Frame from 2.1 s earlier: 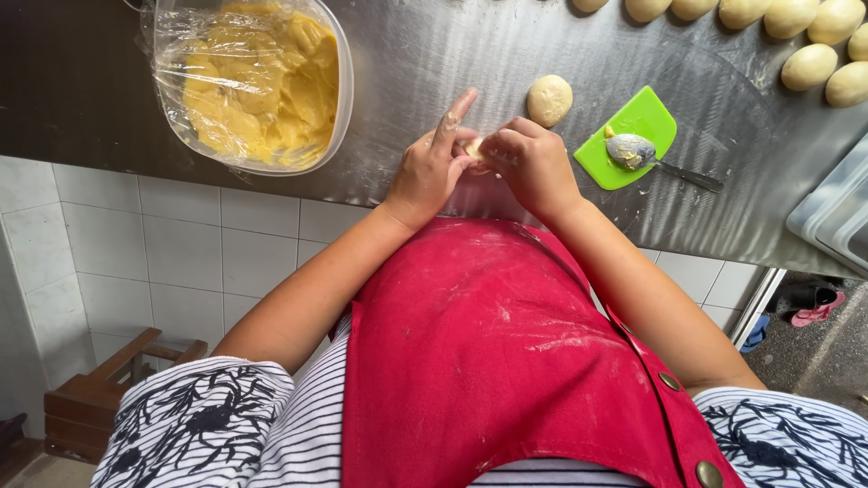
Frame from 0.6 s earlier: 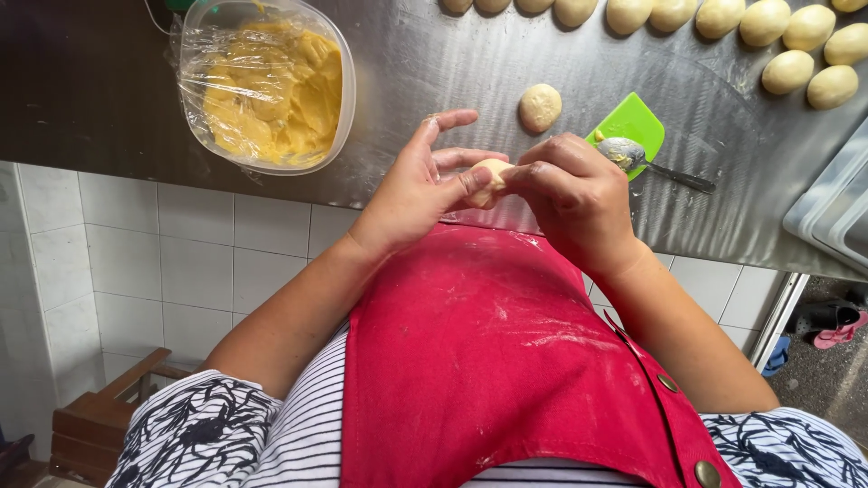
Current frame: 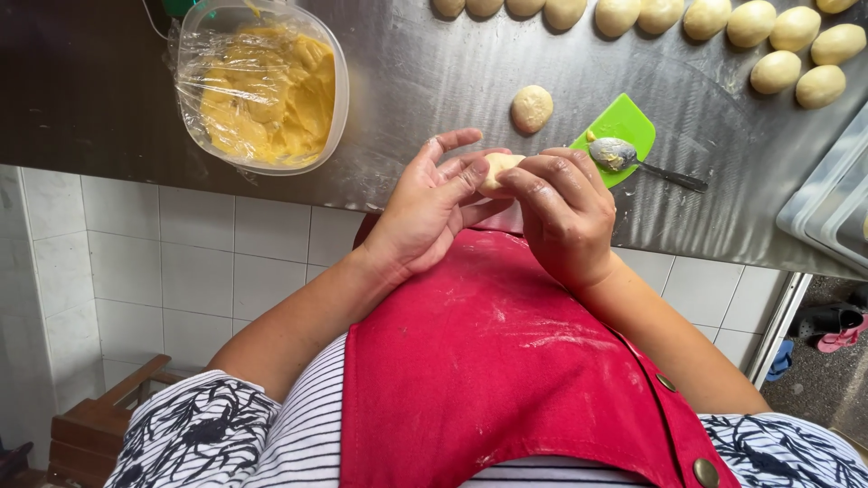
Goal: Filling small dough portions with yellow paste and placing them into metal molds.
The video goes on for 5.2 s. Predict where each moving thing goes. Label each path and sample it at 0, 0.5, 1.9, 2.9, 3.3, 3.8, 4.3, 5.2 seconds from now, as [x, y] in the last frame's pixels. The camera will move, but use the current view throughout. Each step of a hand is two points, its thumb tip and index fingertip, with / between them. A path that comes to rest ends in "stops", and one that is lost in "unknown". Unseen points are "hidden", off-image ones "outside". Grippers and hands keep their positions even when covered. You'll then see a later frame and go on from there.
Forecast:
pale dough ball: [499, 175] [583, 172] [823, 94] [839, 104] [821, 113] [846, 90] [820, 91] [827, 106]
left hand: [479, 159]/[478, 133] [530, 173]/[524, 120] [651, 128]/[649, 92] [664, 146]/[669, 98] [675, 141]/[674, 99] [693, 128]/[684, 85] [672, 123]/[678, 77] [676, 137]/[695, 100]
right hand: [510, 176]/[508, 169] [562, 198]/[589, 163] [694, 162]/[704, 145] [705, 163]/[742, 120] [727, 147]/[739, 135] [718, 142]/[742, 119] [734, 149]/[796, 90] [713, 159]/[727, 127]

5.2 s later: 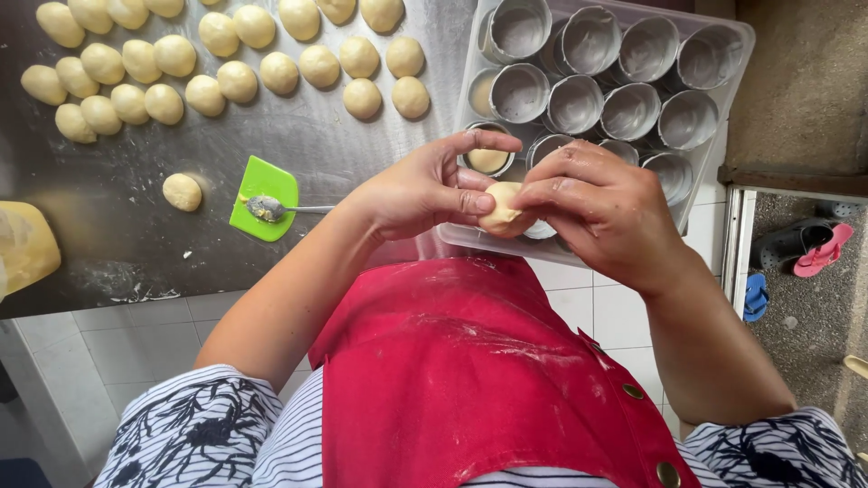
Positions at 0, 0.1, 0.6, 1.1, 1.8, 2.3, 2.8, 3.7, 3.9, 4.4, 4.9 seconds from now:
pale dough ball: [506, 210] [511, 204] [556, 188] [559, 189] [540, 123] [546, 112] [549, 104] [422, 185] stops
pale dough ball: [182, 192] [182, 192] [182, 192] [182, 192] [182, 192] [182, 192] [182, 192] [182, 192] [182, 192] [287, 197] [320, 196]
left hand: [488, 200]/[515, 145] [489, 192]/[519, 144] [499, 178]/[530, 144] [495, 181]/[521, 145] [507, 141]/[500, 85] [531, 118]/[569, 74] [520, 129]/[550, 76] [218, 215]/[179, 172] [235, 226]/[201, 190] [314, 236]/[281, 189] [337, 214]/[306, 165]
right hand: [525, 212]/[513, 189] [529, 199]/[521, 184] [534, 217]/[529, 178] [533, 219]/[528, 183] [607, 167]/[617, 110] [573, 147]/[576, 128] [563, 145]/[537, 119] [587, 155]/[572, 132] [398, 214]/[372, 199] [332, 250]/[323, 191] [346, 223]/[346, 170]

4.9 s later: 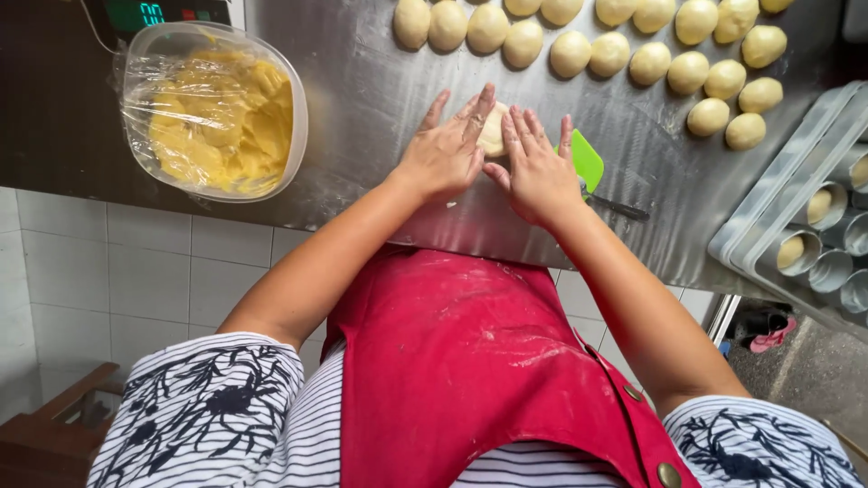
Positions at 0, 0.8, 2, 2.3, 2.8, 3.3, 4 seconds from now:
pale dough ball: [494, 130] [497, 131] [505, 137] [488, 155] stops
metal spoon: [610, 205] [610, 205] [610, 205] [602, 201] [545, 222] outside outside
left hand: [479, 155]/[488, 93] [474, 195]/[486, 143] [474, 198]/[486, 150] [461, 194]/[471, 141] [310, 212]/[272, 186] [266, 236]/[108, 216] [278, 240]/[117, 215]
right hand: [486, 168]/[510, 115] [487, 199]/[514, 136] [510, 207]/[525, 152] [612, 210]/[615, 183] [628, 210]/[627, 206] [297, 160]/[294, 160] [216, 112]/[238, 111]

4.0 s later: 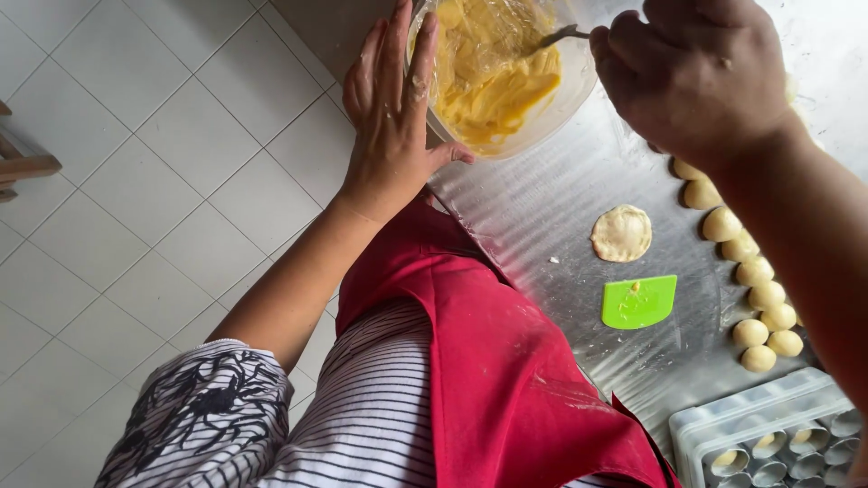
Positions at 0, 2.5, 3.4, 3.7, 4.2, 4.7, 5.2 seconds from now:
pale dough ball: [621, 233] [621, 233] [621, 233] [621, 233] [621, 233] [621, 233] [627, 211]
metal spoon: [563, 35] [620, 64] [707, 280] [759, 290] [726, 305] [694, 315] [712, 342]
left hand: [478, 165]/[424, 35] [530, 174]/[511, 82] [575, 255]/[655, 226] [585, 267]/[658, 235] [608, 299]/[671, 273] [601, 223]/[678, 185] [602, 209]/[653, 165]
right hand: [630, 44]/[649, 62] [747, 52]/[738, 53] [693, 291]/[687, 282] [733, 308]/[731, 296] [689, 329]/[698, 314] [666, 334]/[688, 309] [646, 230]/[653, 236]

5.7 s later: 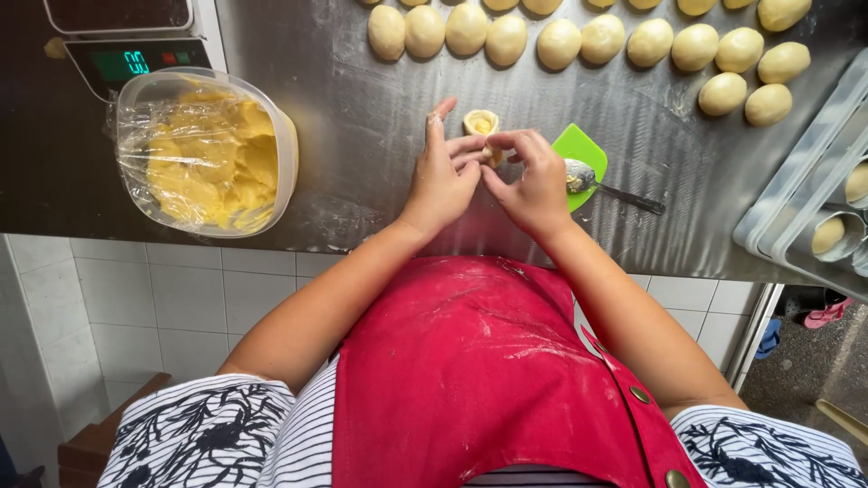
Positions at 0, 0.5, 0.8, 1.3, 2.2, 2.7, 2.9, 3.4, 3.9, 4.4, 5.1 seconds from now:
pale dough ball: [483, 134] [486, 134] [488, 136] [493, 142] [497, 144] [498, 145] [496, 144] [492, 154] [489, 162] [491, 157] [493, 153]
left hand: [476, 160]/[451, 102] [452, 103]/[466, 36] [477, 117]/[499, 59] [491, 155]/[502, 104] [489, 145]/[485, 104] [503, 152]/[510, 119] [501, 153]/[496, 116] [489, 155]/[500, 99] [482, 153]/[490, 121] [482, 159]/[493, 124] [490, 153]/[494, 104]
right hand: [486, 163]/[493, 141] [499, 156]/[500, 145] [504, 153]/[500, 145] [508, 137]/[506, 129] [515, 146]/[536, 108] [510, 155]/[512, 147] [494, 163]/[501, 146] [504, 160]/[504, 148] [507, 155]/[504, 148] [511, 157]/[509, 150] [502, 153]/[504, 149]

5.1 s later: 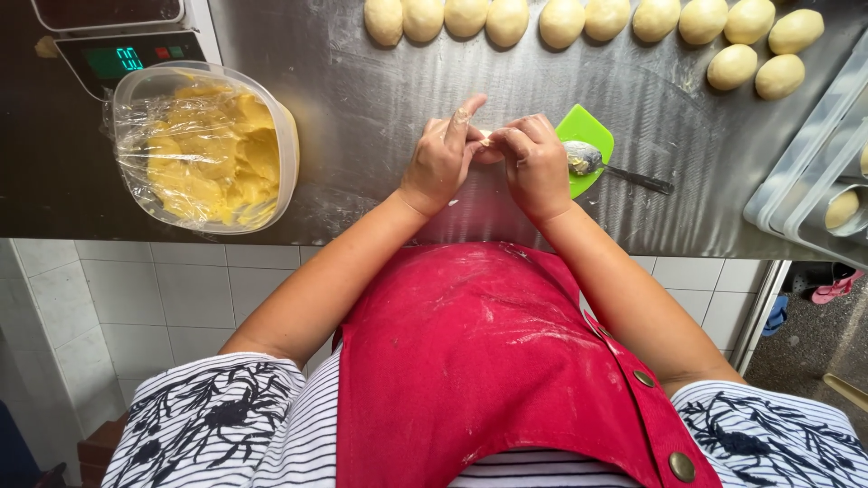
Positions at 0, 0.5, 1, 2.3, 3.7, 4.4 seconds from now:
pale dough ball: [486, 144] [488, 141] [480, 169] [599, 217] outside hidden
left hand: [482, 143]/[482, 93] [479, 155]/[482, 101] [461, 154]/[473, 125] [569, 204]/[567, 142] outside [729, 21]/outside
right hand: [493, 143]/[495, 138] [491, 147]/[496, 130] [497, 180]/[490, 151] [612, 235]/[658, 204] [826, 111]/[860, 85] [760, 49]/[736, 10]

